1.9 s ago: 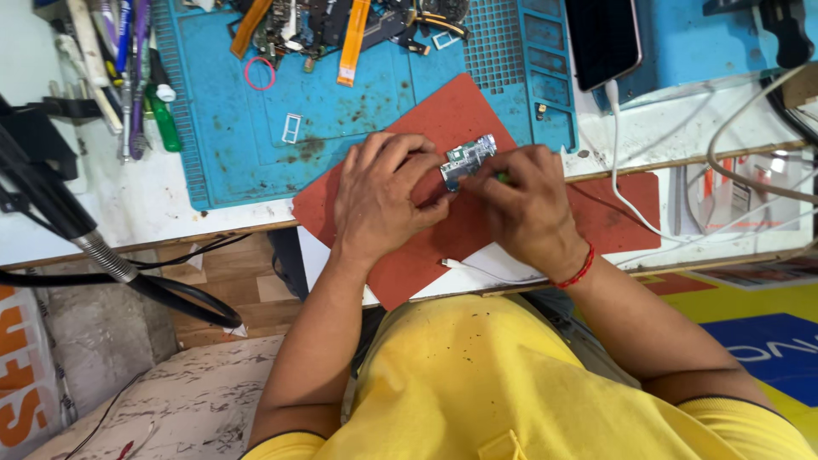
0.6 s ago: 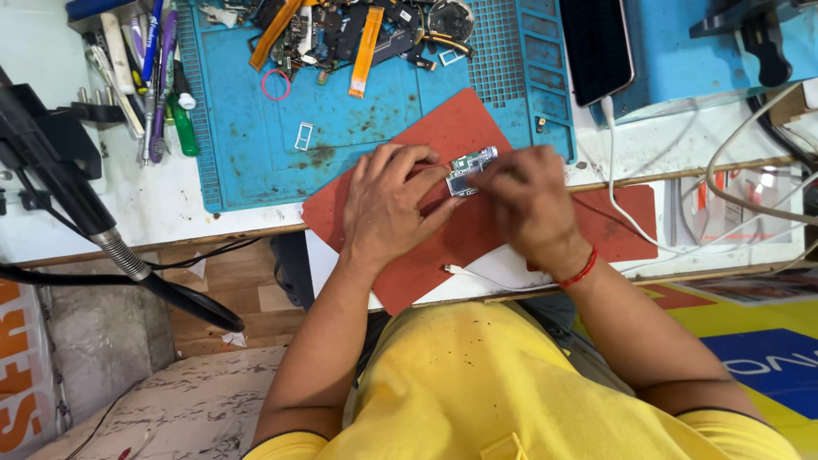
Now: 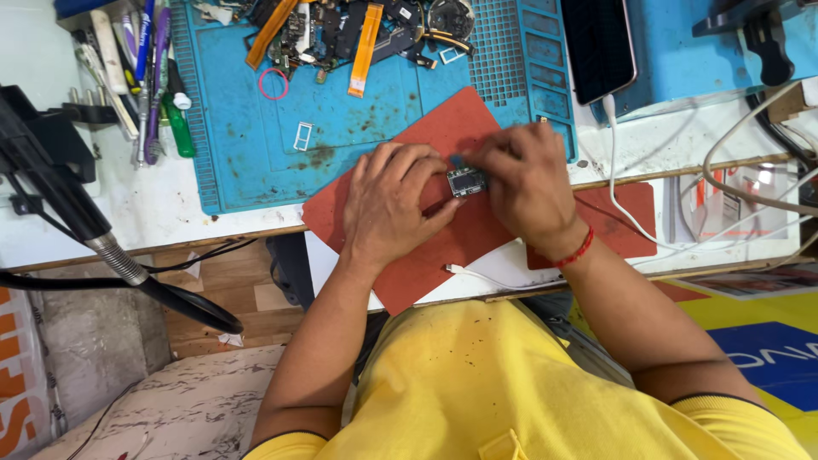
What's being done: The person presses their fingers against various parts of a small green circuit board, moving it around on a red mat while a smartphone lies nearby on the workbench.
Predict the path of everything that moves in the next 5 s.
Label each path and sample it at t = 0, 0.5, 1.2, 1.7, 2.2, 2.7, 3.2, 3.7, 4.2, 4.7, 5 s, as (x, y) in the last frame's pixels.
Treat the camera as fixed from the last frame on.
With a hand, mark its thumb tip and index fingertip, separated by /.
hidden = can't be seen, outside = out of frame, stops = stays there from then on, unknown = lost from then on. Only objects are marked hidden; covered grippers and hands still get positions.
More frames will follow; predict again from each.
green-handled cleaning brush: (483, 158) (512, 155) (525, 174) (516, 166) (515, 156) (486, 167) (515, 172) (511, 166) (495, 179) (488, 188) (485, 195)
left hand: (454, 205)/(441, 170) (455, 203)/(445, 174) (454, 203)/(444, 173) (453, 203)/(444, 173) (452, 202)/(445, 169) (453, 204)/(442, 167) (455, 202)/(452, 165) (436, 213)/(435, 182) stops
right hand: (491, 171)/(466, 165) (516, 175)/(488, 169) (532, 189)/(503, 182) (520, 179)/(493, 172) (505, 169)/(482, 161) (489, 177)/(465, 168) (512, 199)/(492, 181) (497, 190)/(483, 175) (495, 203)/(470, 190) (489, 209)/(463, 192) (487, 216)/(461, 200)

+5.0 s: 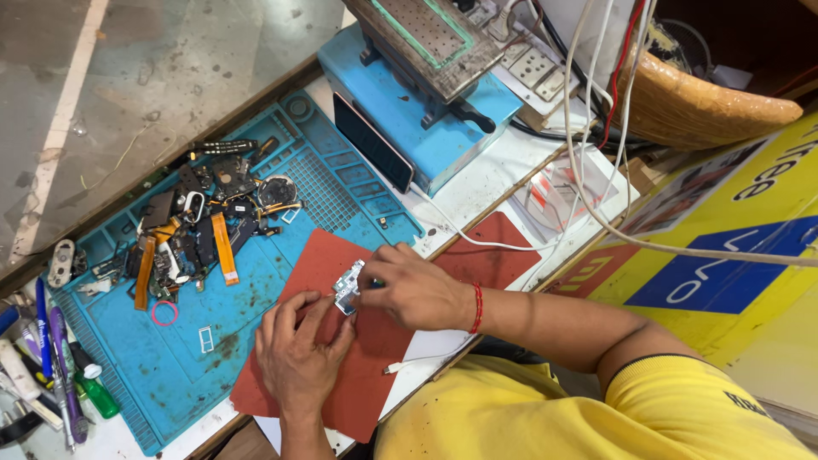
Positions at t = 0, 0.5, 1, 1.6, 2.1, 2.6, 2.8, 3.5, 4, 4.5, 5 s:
green-handled cleaning brush: (371, 285) (375, 263) (367, 254) (367, 268) (372, 258) (366, 264) (363, 285) (352, 269) (367, 270) (357, 268) (351, 273)
right hand: (383, 299)/(354, 300) (379, 285)/(359, 284) (372, 272)/(357, 266) (373, 290)/(349, 292) (373, 279)/(353, 279) (376, 286)/(353, 283) (371, 301)/(347, 300) (361, 279)/(337, 286) (374, 269)/(346, 278) (366, 283)/(340, 289) (359, 289)/(334, 296)

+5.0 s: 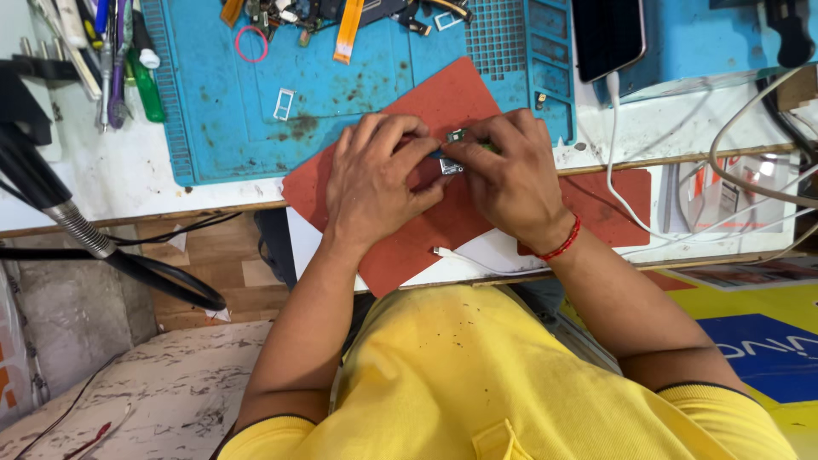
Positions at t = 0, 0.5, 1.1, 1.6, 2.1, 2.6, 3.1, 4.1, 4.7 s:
green-handled cleaning brush: (476, 148) (491, 142) (518, 139) (510, 131) (509, 129) (474, 133) (470, 139) (496, 161) (492, 161)
right hand: (469, 171)/(445, 161) (486, 152)/(462, 146) (513, 159)/(484, 148) (516, 154)/(484, 142) (500, 144)/(479, 133) (482, 152)/(456, 144) (478, 149)/(454, 141) (505, 161)/(479, 159) (498, 165)/(465, 154)

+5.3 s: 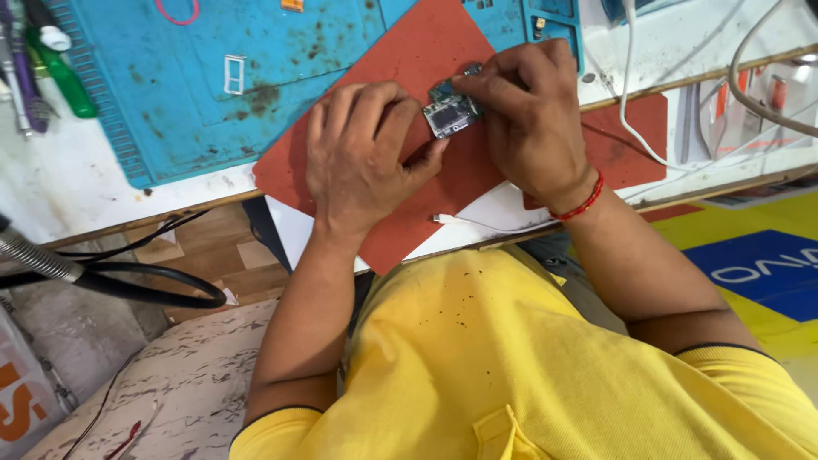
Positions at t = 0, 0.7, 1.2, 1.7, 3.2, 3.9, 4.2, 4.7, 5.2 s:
small green circuit board: (454, 105) (459, 95) (460, 98) (453, 102) (443, 112) (441, 120) (443, 117) (449, 129) (452, 125)
green-handled cleaning brush: (481, 84) (490, 123) (497, 127) (510, 88) (461, 136) (475, 128) (478, 118) (491, 106) (477, 95)
left hand: (439, 138)/(413, 109) (433, 143)/(421, 108) (441, 146)/(422, 107) (442, 140)/(420, 110) (436, 152)/(412, 132) (434, 152)/(412, 128) (434, 148)/(412, 127) (433, 166)/(419, 135) (443, 155)/(425, 108)
right hand: (487, 117)/(455, 107) (500, 124)/(468, 109) (499, 127)/(467, 114) (502, 113)/(467, 96) (470, 157)/(444, 139) (475, 156)/(442, 139) (477, 149)/(442, 130) (483, 147)/(449, 134) (479, 127)/(447, 120)

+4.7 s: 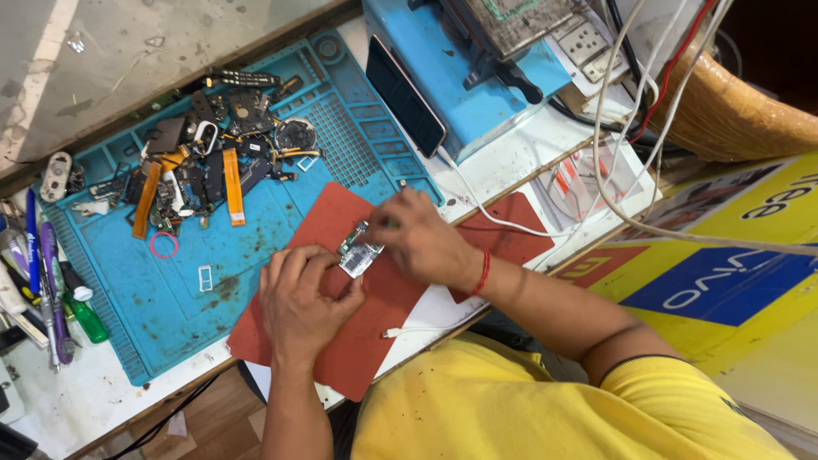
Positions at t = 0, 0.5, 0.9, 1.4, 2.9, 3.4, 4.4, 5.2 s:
small green circuit board: (359, 249) (360, 246) (356, 244) (355, 235) stops
left hand: (358, 279)/(337, 261) (363, 268)/(334, 242) (361, 270)/(330, 239) (357, 266)/(337, 244) (358, 272)/(338, 252) stops
right hand: (388, 253)/(358, 253) (382, 240)/(354, 244) (381, 227)/(348, 235) (388, 223)/(358, 233) (378, 264)/(348, 245) (381, 263)/(347, 245) (392, 248)/(359, 230) (386, 258)/(350, 244)

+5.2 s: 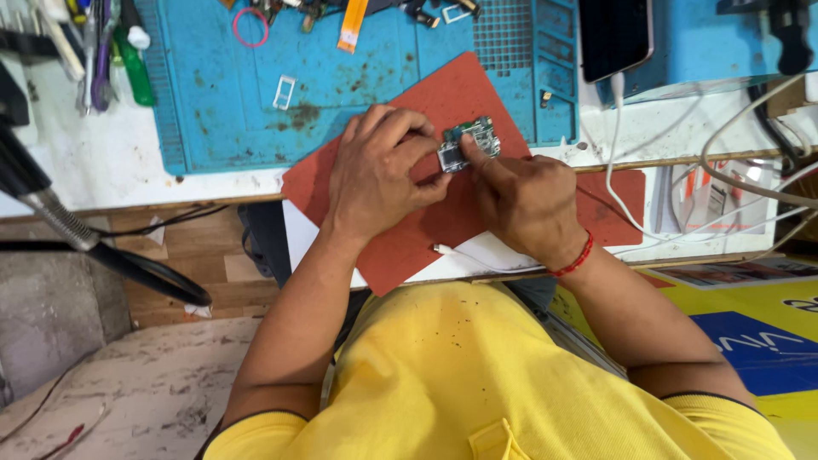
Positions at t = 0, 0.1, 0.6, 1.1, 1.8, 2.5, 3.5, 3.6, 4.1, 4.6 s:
small green circuit board: (468, 144) (470, 146) (470, 146) (472, 146) (470, 148) (471, 143) (470, 148) (465, 146) (459, 159) (467, 149)
green-handled cleaning brush: hidden hidden hidden hidden hidden (520, 142) (507, 126) (492, 151) (477, 139) (502, 135)
right hand: (483, 187)/(459, 151) (482, 185)/(455, 152) (484, 182)/(460, 151) (475, 178)/(455, 143) (483, 187)/(459, 152) (513, 149)/(506, 133) (508, 150)/(479, 145) (495, 155)/(468, 152) (490, 152)/(455, 146) (503, 154)/(472, 149)

